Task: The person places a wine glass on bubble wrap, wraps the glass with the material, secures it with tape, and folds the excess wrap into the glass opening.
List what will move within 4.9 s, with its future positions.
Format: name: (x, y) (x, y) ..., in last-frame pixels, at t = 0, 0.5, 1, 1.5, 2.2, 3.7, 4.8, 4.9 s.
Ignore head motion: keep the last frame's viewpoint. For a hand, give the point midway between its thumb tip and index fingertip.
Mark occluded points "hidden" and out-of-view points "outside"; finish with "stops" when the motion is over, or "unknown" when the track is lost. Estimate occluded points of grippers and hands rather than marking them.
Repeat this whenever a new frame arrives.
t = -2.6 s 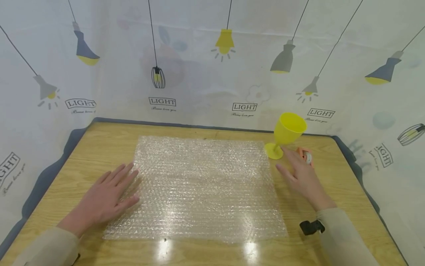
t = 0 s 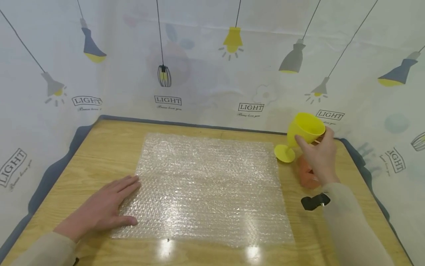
yellow plastic wine glass: (301, 134) (302, 134) (293, 136) (281, 139) (261, 142) (218, 152) (185, 164) (182, 167)
right hand: (304, 130) (306, 131) (296, 134) (283, 137) (264, 139) (222, 150) (189, 161) (187, 162)

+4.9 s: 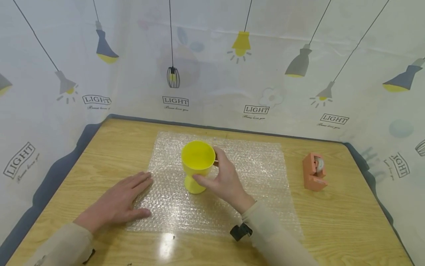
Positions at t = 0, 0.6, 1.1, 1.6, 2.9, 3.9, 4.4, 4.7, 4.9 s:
yellow plastic wine glass: (197, 165) (183, 172) (169, 180) (163, 186) (165, 181) (161, 184) stops
right hand: (200, 161) (187, 169) (175, 176) (168, 180) (174, 163) (167, 169) stops

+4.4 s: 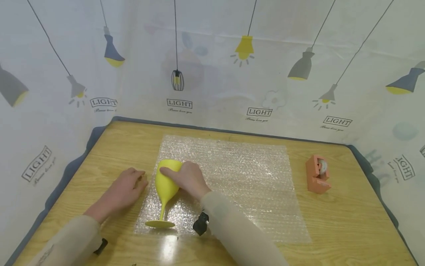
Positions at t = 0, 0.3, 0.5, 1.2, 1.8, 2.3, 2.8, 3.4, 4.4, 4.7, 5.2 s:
yellow plastic wine glass: (167, 186) (168, 186) (168, 186) (170, 187) (177, 186) (184, 186) (189, 186) (193, 187) (200, 188) stops
clear bubble wrap sheet: (223, 186) (223, 186) (223, 186) (225, 187) (229, 187) (231, 188) stops
left hand: (151, 175) (152, 172) (154, 176) (160, 170) (167, 172) (176, 171) (184, 169) (190, 170) (204, 171) (206, 172) (199, 169)
right hand: (172, 172) (173, 172) (173, 172) (176, 172) (187, 172) (199, 173) (205, 175) (205, 171) (207, 177) stops

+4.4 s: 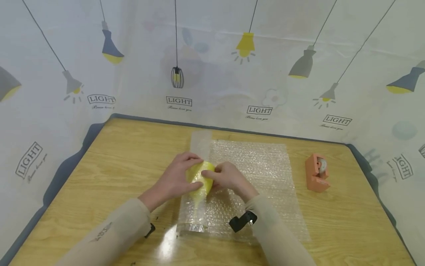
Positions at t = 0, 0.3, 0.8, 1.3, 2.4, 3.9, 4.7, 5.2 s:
yellow plastic wine glass: (200, 187) (201, 187) (203, 186) (207, 186) (214, 187) (220, 189) (224, 189) (228, 190)
clear bubble wrap sheet: (232, 187) (233, 187) (233, 188) (235, 187) (238, 188) (241, 189) stops
left hand: (204, 170) (206, 170) (199, 167) (204, 170) (219, 172) (225, 173) (221, 171) (228, 172)
right hand: (207, 175) (207, 176) (210, 174) (216, 175) (229, 174) (227, 179) (233, 179) (239, 179)

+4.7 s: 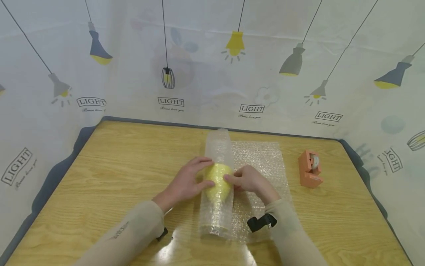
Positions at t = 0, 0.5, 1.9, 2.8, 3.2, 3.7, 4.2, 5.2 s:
yellow plastic wine glass: (218, 188) (222, 189) (228, 191) (230, 190) (228, 190) (223, 190) (227, 191) (235, 192)
left hand: (215, 170) (222, 171) (234, 173) (223, 171) (221, 173) (219, 174) (223, 173) (239, 176)
right hand: (227, 178) (233, 178) (238, 176) (239, 177) (236, 178) (233, 179) (239, 177) (239, 177)

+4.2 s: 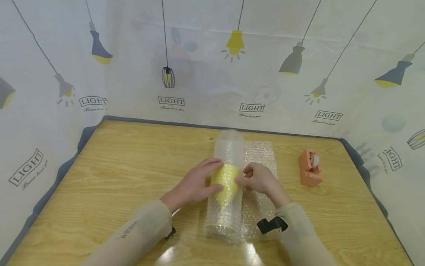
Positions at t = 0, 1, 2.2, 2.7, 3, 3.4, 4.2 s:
left hand: (223, 172) (238, 174) (219, 173) (219, 174) (222, 174) (225, 175) unknown

